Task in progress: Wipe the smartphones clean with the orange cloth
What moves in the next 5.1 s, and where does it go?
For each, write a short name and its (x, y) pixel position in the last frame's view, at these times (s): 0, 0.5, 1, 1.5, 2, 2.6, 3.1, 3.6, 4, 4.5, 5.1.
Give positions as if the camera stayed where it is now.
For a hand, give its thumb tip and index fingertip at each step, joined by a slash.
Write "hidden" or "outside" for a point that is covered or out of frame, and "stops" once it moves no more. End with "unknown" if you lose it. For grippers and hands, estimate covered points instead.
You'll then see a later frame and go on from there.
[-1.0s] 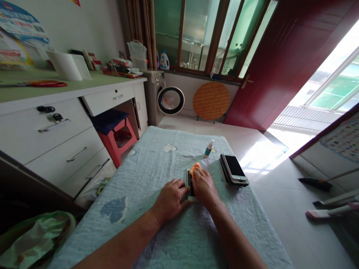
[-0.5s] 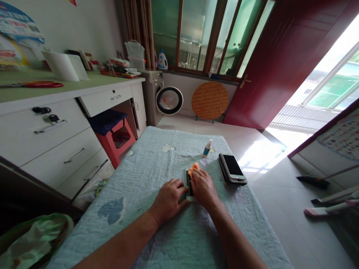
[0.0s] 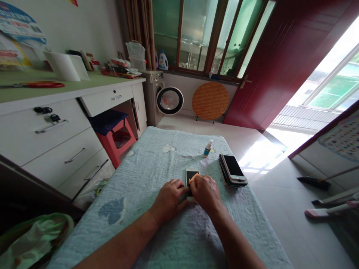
orange cloth: (194, 179) (193, 173) (192, 167) (186, 166) (189, 167) (194, 168) (196, 168) (194, 179) (191, 189) (194, 178) (193, 197)
right hand: (194, 180)/(194, 187) (194, 176)/(191, 181) (190, 175)/(187, 175) (184, 179)/(180, 174) (187, 178)/(185, 175) (191, 177)/(189, 174) (192, 178)/(191, 175) (194, 185)/(192, 187) (192, 193)/(193, 199) (193, 181)/(192, 183) (194, 192)/(193, 197)

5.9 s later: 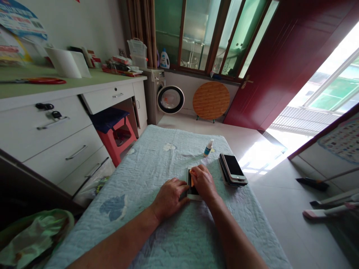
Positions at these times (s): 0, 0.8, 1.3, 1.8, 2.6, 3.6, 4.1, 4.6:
orange cloth: (193, 178) (191, 195) (197, 177) (191, 194) (190, 195) (209, 211) (196, 191) (202, 189)
left hand: (194, 200)/(192, 190) (190, 198)/(191, 174) (193, 200)/(191, 177) (189, 198)/(191, 175) (189, 198)/(192, 178) (191, 200)/(192, 189) stops
right hand: (193, 172)/(191, 175) (191, 196)/(189, 201) (196, 174)/(194, 178) (191, 190)/(189, 195) (190, 194)/(188, 197) (202, 196)/(200, 200) (196, 186)/(193, 189) (204, 180)/(201, 182)

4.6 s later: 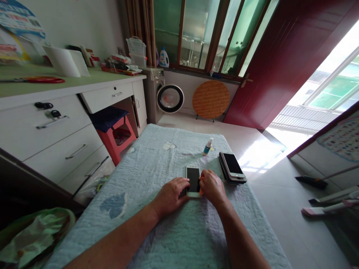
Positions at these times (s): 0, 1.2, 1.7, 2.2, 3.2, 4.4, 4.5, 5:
orange cloth: (201, 187) (197, 178) (198, 174) (202, 190) (189, 192) (193, 182) stops
left hand: (190, 198)/(191, 189) (190, 198)/(192, 189) (189, 198)/(192, 189) (191, 198)/(191, 188) (191, 197)/(193, 180) (191, 195)/(190, 196) stops
right hand: (203, 179)/(201, 180) (196, 174)/(194, 176) (198, 170)/(195, 172) (200, 182)/(199, 184) (189, 191)/(186, 195) (193, 179)/(190, 182) (193, 180)/(190, 183) (191, 181)/(188, 185)

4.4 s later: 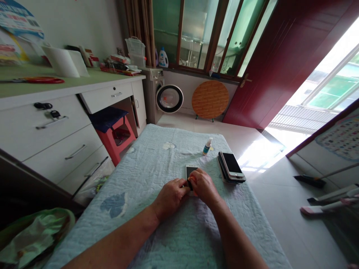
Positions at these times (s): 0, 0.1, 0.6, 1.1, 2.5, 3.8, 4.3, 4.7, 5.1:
orange cloth: (192, 182) (193, 181) (192, 180) (190, 176) (191, 176) (198, 179) (197, 184) (199, 171) (204, 176)
right hand: (192, 178)/(190, 181) (193, 180)/(189, 183) (191, 180)/(187, 184) (190, 174)/(188, 175) (190, 177)/(186, 179) (200, 179)/(197, 180) (197, 185)/(193, 187) (199, 168)/(197, 170) (204, 174)/(202, 175)

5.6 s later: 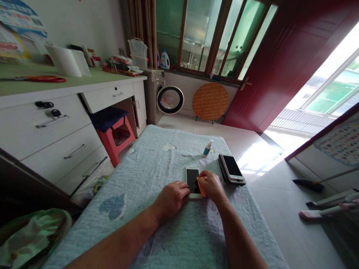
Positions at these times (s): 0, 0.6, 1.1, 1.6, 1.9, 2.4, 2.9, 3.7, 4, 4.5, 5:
orange cloth: (201, 186) (202, 186) (200, 185) (193, 192) (192, 190) (195, 183) (194, 182) (193, 177) (191, 181) (189, 183) (192, 180)
white smartphone: (193, 182) (192, 182) (189, 179) (181, 177) (183, 179) (187, 182) stops
left hand: (189, 196)/(192, 197) (188, 199)/(192, 192) (193, 196)/(189, 175) (184, 184)/(181, 170) (178, 184)/(180, 172) (183, 190)/(184, 175) (184, 192)/(185, 178) (189, 197)/(188, 179) stops
right hand: (200, 179)/(199, 181) (201, 180)/(200, 180) (199, 178)/(197, 176) (191, 186)/(190, 186) (191, 183)/(191, 182) (194, 176)/(194, 177) (192, 176)/(192, 174) (191, 175)/(189, 172) (186, 180)/(187, 183) (187, 183)/(188, 184) (190, 179)/(188, 180)

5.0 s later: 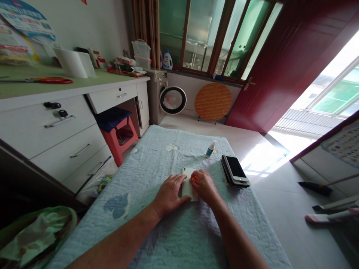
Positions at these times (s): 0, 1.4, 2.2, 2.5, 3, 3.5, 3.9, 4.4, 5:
orange cloth: (195, 180) (194, 181) (191, 187) (191, 187) (195, 179) (194, 181) (194, 181) (197, 181) (194, 177)
right hand: (193, 180)/(191, 181) (192, 180)/(189, 179) (191, 187)/(190, 192) (189, 188)/(188, 192) (193, 178)/(191, 182) (193, 182)/(190, 184) (192, 181)/(190, 183) (196, 180)/(195, 183) (192, 175)/(190, 179)

